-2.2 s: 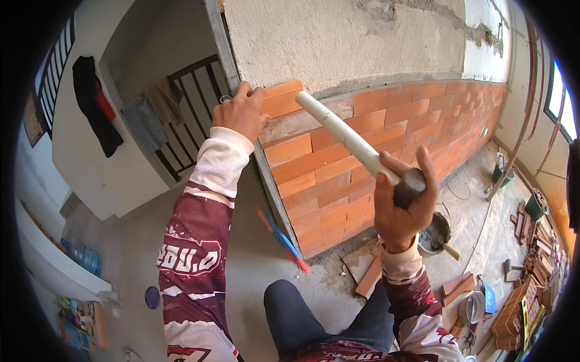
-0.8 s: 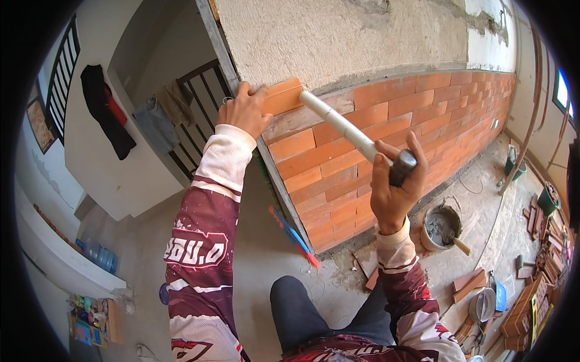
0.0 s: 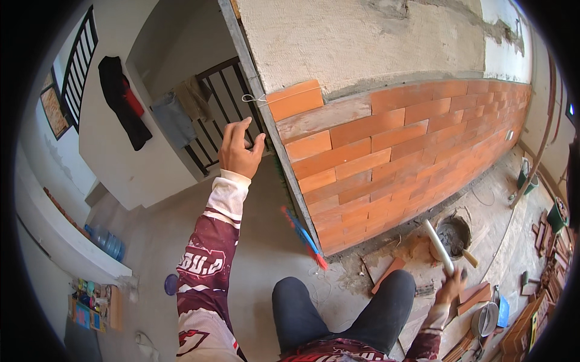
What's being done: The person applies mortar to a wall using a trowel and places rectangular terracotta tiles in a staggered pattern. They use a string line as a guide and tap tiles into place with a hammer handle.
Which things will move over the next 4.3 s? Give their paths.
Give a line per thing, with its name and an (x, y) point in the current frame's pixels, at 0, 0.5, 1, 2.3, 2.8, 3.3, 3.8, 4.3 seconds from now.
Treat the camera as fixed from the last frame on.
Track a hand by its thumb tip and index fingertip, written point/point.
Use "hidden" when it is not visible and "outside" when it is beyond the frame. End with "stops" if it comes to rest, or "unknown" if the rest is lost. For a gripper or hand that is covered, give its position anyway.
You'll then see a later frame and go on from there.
hammer with white handle: (441, 252) (421, 327) (416, 326) (412, 335) stops
long terracotta tile: (387, 274) (387, 274) (387, 274) (387, 274) (387, 274) (386, 284) (391, 277) (371, 252)
left hand: (260, 137)/(250, 120) (274, 133)/(264, 125) (272, 132)/(261, 122) (270, 115)/(268, 96) (271, 115)/(271, 94) (300, 227)/(302, 211) (315, 278)/(315, 266) (345, 250)/(343, 234)
right hand: (459, 267)/(462, 265) (420, 338)/(418, 337) (416, 337)/(420, 340) (326, 93)/(314, 79) (330, 94)/(319, 78) (381, 269)/(391, 266) (375, 288)/(379, 289) (361, 280)/(371, 261)

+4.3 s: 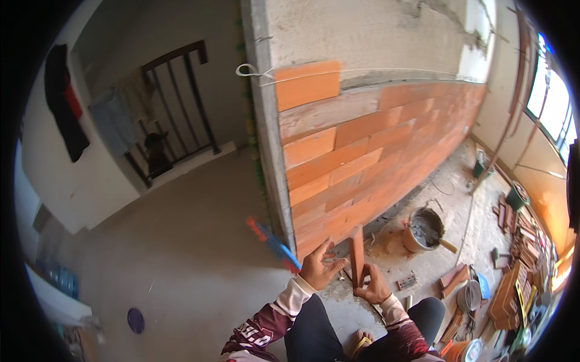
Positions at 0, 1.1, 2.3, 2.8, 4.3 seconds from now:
long terracotta tile: (357, 256) (419, 93) (405, 68) (403, 70) (383, 73)
white string line: (335, 71) (335, 71) (335, 71) (335, 71) (373, 67)
left hand: (343, 262)/(333, 244) (363, 101)/(357, 97) (327, 95)/(323, 97) (326, 91)/(322, 96) (321, 66)/(308, 61)
right hand: (358, 288)/(364, 267) (419, 118)/(422, 88) (394, 81)/(405, 64) (392, 78)/(400, 71) (392, 73)/(397, 69)

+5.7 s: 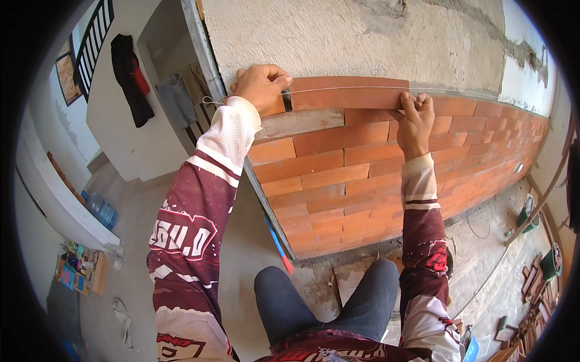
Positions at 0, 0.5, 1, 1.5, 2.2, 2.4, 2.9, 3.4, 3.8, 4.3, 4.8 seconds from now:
long terracotta tile: (349, 93) (366, 164) (351, 271) (357, 297) (364, 291) stops
white string line: (322, 89) (308, 85) hidden hidden hidden hidden hidden hidden hidden hidden hidden
right hand: (405, 94)/(414, 99) (416, 155)/(425, 162) (372, 262)/(374, 260) (383, 294)/(387, 294) (332, 295)/(334, 293) (330, 286)/(330, 284) (329, 286)/(331, 286) (343, 272)/(348, 269) (403, 300)/(419, 290) (378, 351)/(377, 354) outside

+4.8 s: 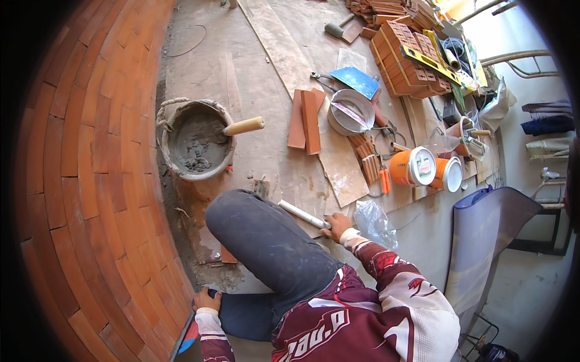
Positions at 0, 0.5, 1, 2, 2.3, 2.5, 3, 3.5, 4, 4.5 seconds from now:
hammer with white handle: (307, 217) (353, 185) (337, 173) (338, 176) (338, 176) (338, 176) (338, 176) (338, 176) hidden hidden
left hand: (218, 294)/(207, 289) (216, 288)/(208, 285) (220, 286)/(210, 282) (221, 289)/(210, 283) (241, 311)/(229, 305) (281, 340)/(273, 324) (261, 344)/(251, 341) (290, 296)/(283, 297) (293, 14)/(278, 27) outside
right hand: (324, 229)/(328, 221) (343, 197)/(349, 198) (333, 190)/(338, 187) (322, 237)/(319, 229) (349, 252)/(347, 245) (379, 261)/(377, 250) (427, 271)/(420, 261) (428, 136)/(422, 133) outside/(304, 1) (203, 31)/(202, 31)

